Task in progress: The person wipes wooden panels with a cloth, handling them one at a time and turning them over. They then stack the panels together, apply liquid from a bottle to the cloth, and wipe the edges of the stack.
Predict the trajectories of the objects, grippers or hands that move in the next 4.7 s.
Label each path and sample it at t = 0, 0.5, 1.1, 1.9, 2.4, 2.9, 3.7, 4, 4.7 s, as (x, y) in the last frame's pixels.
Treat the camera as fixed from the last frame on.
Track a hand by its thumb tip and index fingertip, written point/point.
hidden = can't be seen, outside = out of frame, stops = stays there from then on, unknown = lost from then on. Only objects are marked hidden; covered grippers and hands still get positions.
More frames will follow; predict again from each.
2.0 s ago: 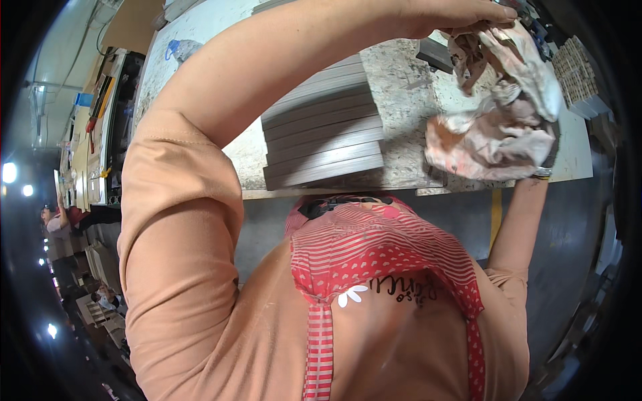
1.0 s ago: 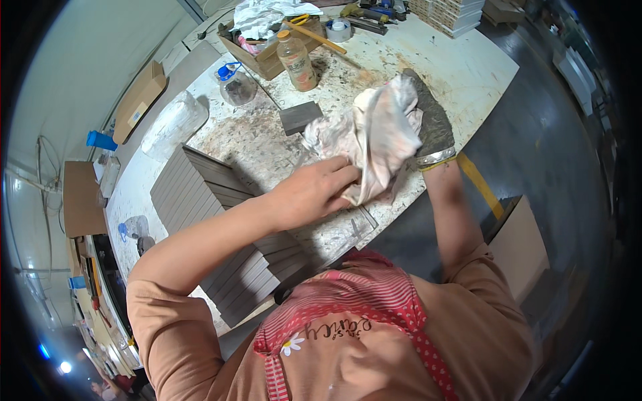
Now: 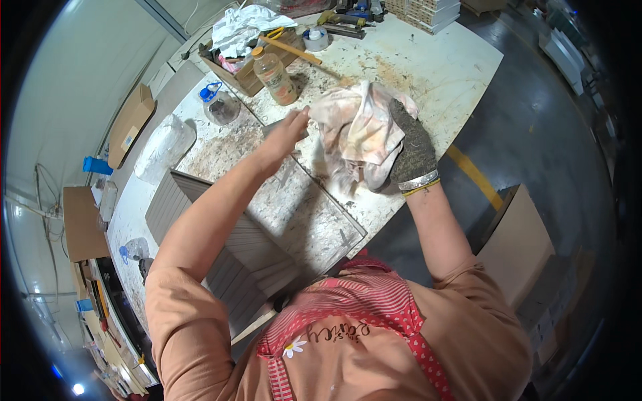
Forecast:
stained white cloth: (359, 130) (372, 134) (379, 148) (387, 133) (364, 156) (361, 154) (374, 173) (367, 159) (220, 313)
plastic bottle of amber liquid: (274, 77) (274, 77) (269, 75) (321, 138) (293, 150) (305, 146) (268, 95) (268, 107) (268, 107)
left hand: (310, 110)/(311, 122) (363, 112)/(369, 117) (279, 79)/(273, 75) (314, 157)/(331, 117) (295, 163)/(309, 125) (303, 161)/(316, 124) (256, 78)/(245, 61) (180, 234)/(165, 188) (269, 308)/(240, 288)
right hand: (392, 102)/(378, 90) (387, 128)/(371, 106) (388, 154)/(382, 148) (398, 141)/(385, 129) (378, 147)/(374, 136) (382, 141)/(368, 130) (399, 174)/(383, 166) (384, 184)/(385, 157) (253, 331)/(223, 316)

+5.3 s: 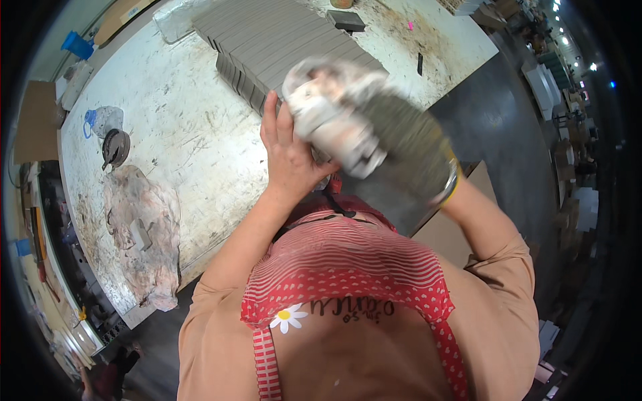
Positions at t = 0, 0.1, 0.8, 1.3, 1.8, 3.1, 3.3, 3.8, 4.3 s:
stained white cloth: (329, 110) (372, 74) (360, 65) (414, 40) (316, 103) (299, 148) (331, 27) (313, 64) (352, 23)
left hand: (339, 143)/(300, 95) (340, 148)/(313, 101) (339, 144)/(311, 98) (344, 147)/(308, 100) (328, 149)/(309, 110) (327, 148)/(302, 117) (330, 156)/(287, 107) (323, 165)/(289, 119) (239, 142)/(200, 98)
right hand: (364, 149)/(356, 112) (384, 122)/(374, 88) (372, 122)/(367, 87) (407, 85)/(408, 53) (354, 142)/(340, 102) (348, 156)/(313, 148) (362, 70)/(332, 63) (342, 70)/(320, 53) (364, 25)/(363, 13)

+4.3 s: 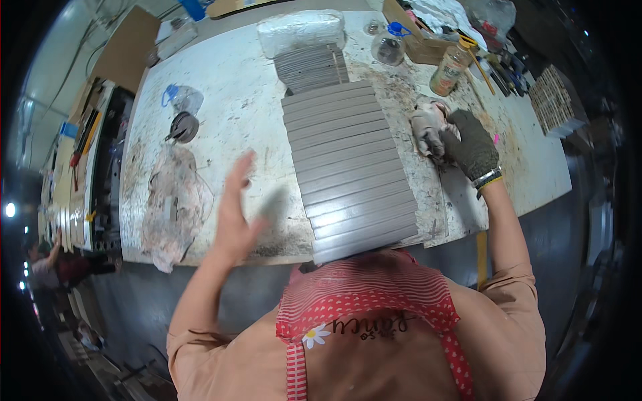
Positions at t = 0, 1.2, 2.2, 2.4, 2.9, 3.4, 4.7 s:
large stack of grey wooden panels: (346, 168) (346, 168) (346, 168) (346, 168) (346, 168) (346, 145) (352, 162)
small stack of grey wooden panels: (311, 68) (321, 81) (324, 72) (333, 71) (322, 73) hidden hidden
left hand: (269, 206)/(252, 155) (286, 48)/(287, 48) (317, 58)/(308, 47) (330, 71)/(320, 54) (314, 69)/(304, 51) (275, 56)/(309, 60) (273, 73)/(302, 73)
right hand: (443, 131)/(449, 116) (379, 103)/(375, 88) (370, 63)/(367, 62) (376, 63)/(373, 62) (372, 64)/(371, 62) (381, 62)/(376, 58) (358, 53)/(356, 41)

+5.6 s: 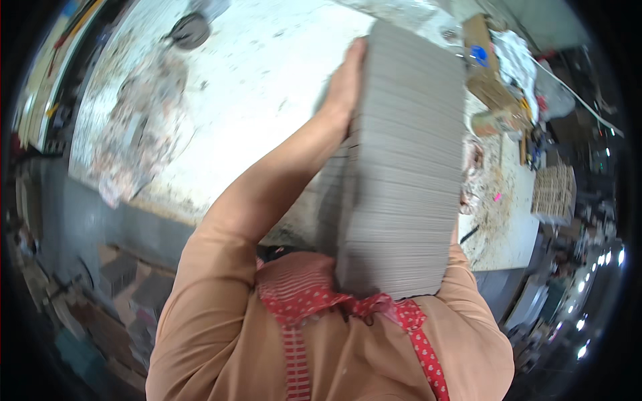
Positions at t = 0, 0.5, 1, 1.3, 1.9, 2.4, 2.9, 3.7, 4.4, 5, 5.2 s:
stained white cloth: (471, 175) (471, 175) (471, 175) (471, 175) (471, 175) (471, 175) (471, 175) (456, 154) (286, 209) (322, 220) (342, 223)
large stack of grey wooden panels: (403, 165) (429, 194) (345, 175) (318, 157) (314, 161) (323, 158) (331, 158) (333, 157) (335, 135) stops
left hand: (359, 39)/(382, 56) (406, 62)/(433, 80) (226, 58)/(239, 28) (255, 294)/(288, 214) (232, 229)/(226, 168) (221, 200)/(223, 146) (224, 177)/(245, 141) (325, 20)/(342, 33) (330, 25)/(340, 29) (317, 19)/(327, 24) (329, 9)/(335, 17)
right hand: (466, 141)/(473, 119) (473, 107)/(484, 83) (361, 36)/(383, 38) (347, 36)/(374, 36) (356, 38)/(377, 36) (425, 76)/(418, 58) (413, 67)/(418, 61) (448, 167)/(464, 153) (309, 239)/(292, 199) (342, 252)/(348, 195) (357, 78)/(390, 46)

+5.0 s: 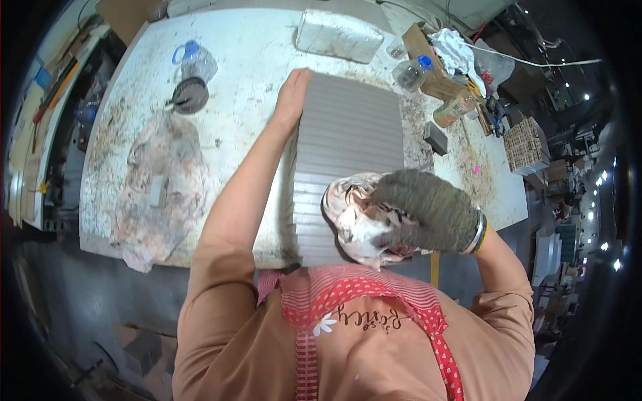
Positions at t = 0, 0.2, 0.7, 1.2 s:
stained white cloth: (363, 218) (377, 215) stops
left hand: (309, 69)/(314, 71) (313, 58)/(316, 64) (330, 10)/outside (353, 25)/(339, 17)
right hand: (388, 230)/(380, 188) (362, 109)/(375, 81) (345, 98)/(358, 80) (349, 94)/(363, 77)

